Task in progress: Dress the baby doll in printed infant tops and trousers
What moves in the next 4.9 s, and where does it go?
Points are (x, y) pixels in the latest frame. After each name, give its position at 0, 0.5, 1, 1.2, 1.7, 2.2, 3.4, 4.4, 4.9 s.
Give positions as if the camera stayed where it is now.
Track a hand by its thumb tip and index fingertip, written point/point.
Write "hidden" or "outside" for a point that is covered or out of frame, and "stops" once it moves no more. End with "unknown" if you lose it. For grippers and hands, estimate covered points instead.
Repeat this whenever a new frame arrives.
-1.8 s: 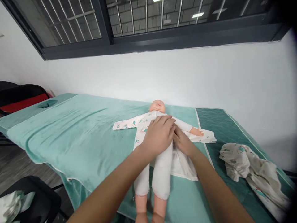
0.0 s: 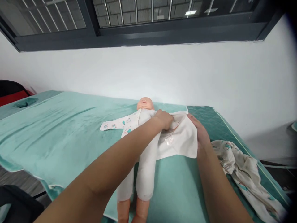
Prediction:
printed white infant top: (169, 135) (151, 135) (147, 133) (142, 132) (142, 134) (143, 136) (150, 124) (153, 125) (155, 126)
baby doll: (144, 149) (144, 149) (144, 149) (144, 149) (144, 149) (144, 149) (147, 137) (145, 136) (145, 136)
left hand: (168, 130)/(169, 124) (162, 112)/(161, 110) (138, 112)/(141, 110) (122, 136)/(126, 133) (121, 161)/(124, 153) (118, 161)/(120, 158) (137, 115)/(139, 118) (115, 118)/(110, 117) (112, 114)/(110, 112)
right hand: (187, 115)/(181, 113) (159, 134)/(154, 121) (167, 133)/(162, 125) (153, 138)/(151, 124) (160, 161)/(160, 147) (165, 165)/(164, 160) (167, 119)/(167, 117) (181, 122)/(182, 119) unknown

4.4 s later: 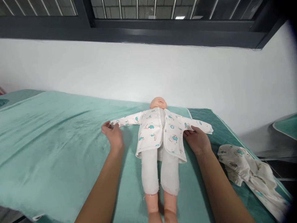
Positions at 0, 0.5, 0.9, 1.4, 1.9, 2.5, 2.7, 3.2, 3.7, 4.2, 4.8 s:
left hand: (118, 124)/(111, 123) (113, 120)/(110, 118) (111, 120)/(108, 116) (112, 122)/(113, 117) (126, 121)/(128, 117) (132, 128)/(133, 125) (145, 149)/(146, 142) (148, 148)/(150, 144) (124, 139)/(128, 140) (128, 148)/(127, 159) (143, 152)/(142, 155)

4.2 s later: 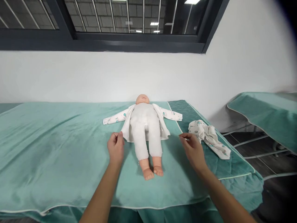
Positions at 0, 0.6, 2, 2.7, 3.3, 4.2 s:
printed white infant trousers: (209, 136) (209, 136) (189, 146) (182, 169) hidden (152, 195)
left hand: (122, 133)/(122, 142) (134, 136)/(133, 139) (152, 177)/(152, 172) (167, 196)/(161, 159) unknown
right hand: (183, 136)/(182, 135) (171, 145)/(171, 137) (193, 139)/(188, 145) (171, 153)/(172, 151) unknown

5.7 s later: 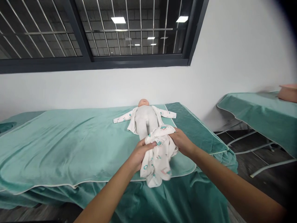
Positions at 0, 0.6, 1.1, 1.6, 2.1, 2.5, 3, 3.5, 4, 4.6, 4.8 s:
printed white infant trousers: (158, 155) (154, 164) (153, 163) (152, 150) (154, 142) (152, 135) (152, 133) (147, 133) (148, 131) stops
left hand: (157, 144)/(158, 140) (156, 148)/(155, 148) (159, 145)/(159, 145) (155, 132)/(154, 133) (155, 131)/(154, 128) (145, 123)/(148, 121) (149, 120)/(149, 118) (141, 119)/(141, 121) (141, 121)/(141, 121) (147, 125)/(144, 121) (142, 121)/(141, 121)
right hand: (162, 134)/(158, 131) (160, 150)/(158, 147) (161, 143)/(157, 141) (163, 132)/(161, 131) (163, 126)/(161, 127) (162, 122)/(162, 123) (160, 123)/(160, 118) (143, 121)/(144, 122) (145, 120)/(145, 120) (145, 116)/(144, 118) (144, 122)/(141, 121)

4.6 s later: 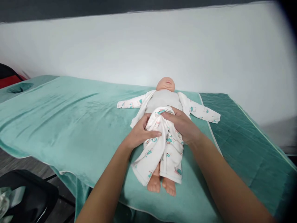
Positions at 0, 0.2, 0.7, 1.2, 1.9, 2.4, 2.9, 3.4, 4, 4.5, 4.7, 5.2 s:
printed white infant top: (166, 103) (166, 103) (166, 103) (166, 103) (166, 103) (166, 103) (166, 103) (166, 103) (166, 103) (166, 103) (166, 103) (164, 110)
printed white infant trousers: (160, 146) (158, 143) (161, 151) (163, 161) (161, 171) (162, 168) (162, 164) (156, 158) (159, 151) (162, 144) (161, 149) (162, 151)
left hand: (160, 131)/(157, 118) (153, 121)/(152, 119) (155, 134)/(158, 135) (157, 161)/(166, 171) (153, 206)/(150, 196) (159, 203)/(159, 182) (148, 170)/(150, 168) (141, 133)/(144, 129) (144, 145)/(143, 152) (142, 131)/(141, 135) (136, 128)/(138, 132) (144, 101)/(143, 105)
right hand: (162, 113)/(158, 114) (156, 126)/(152, 120) (162, 139)/(158, 133) (166, 150)/(159, 139) (169, 156)/(166, 154) (166, 157)/(164, 154) (164, 158)/(168, 154) (162, 154)/(165, 148) (162, 136)/(162, 138) (166, 130)/(167, 131) (166, 138)/(166, 134) (186, 110)/(188, 111)

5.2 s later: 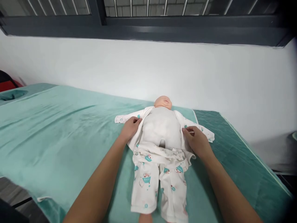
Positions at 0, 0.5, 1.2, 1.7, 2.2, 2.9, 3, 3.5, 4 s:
left hand: (142, 118)/(141, 121) (133, 117)/(133, 120) (120, 124)/(119, 124) (121, 133)/(124, 129) (144, 151)/(143, 148) (141, 148)/(137, 148) (141, 147)/(137, 148) (143, 147)/(143, 146) (144, 157)/(142, 154)
right hand: (183, 129)/(185, 130) (186, 128)/(190, 132) (202, 133)/(204, 137) (181, 135)/(179, 134) (173, 146)/(180, 153) (177, 161)/(180, 159) (178, 163)/(179, 159) (178, 161)/(177, 156) (177, 162)/(175, 155)

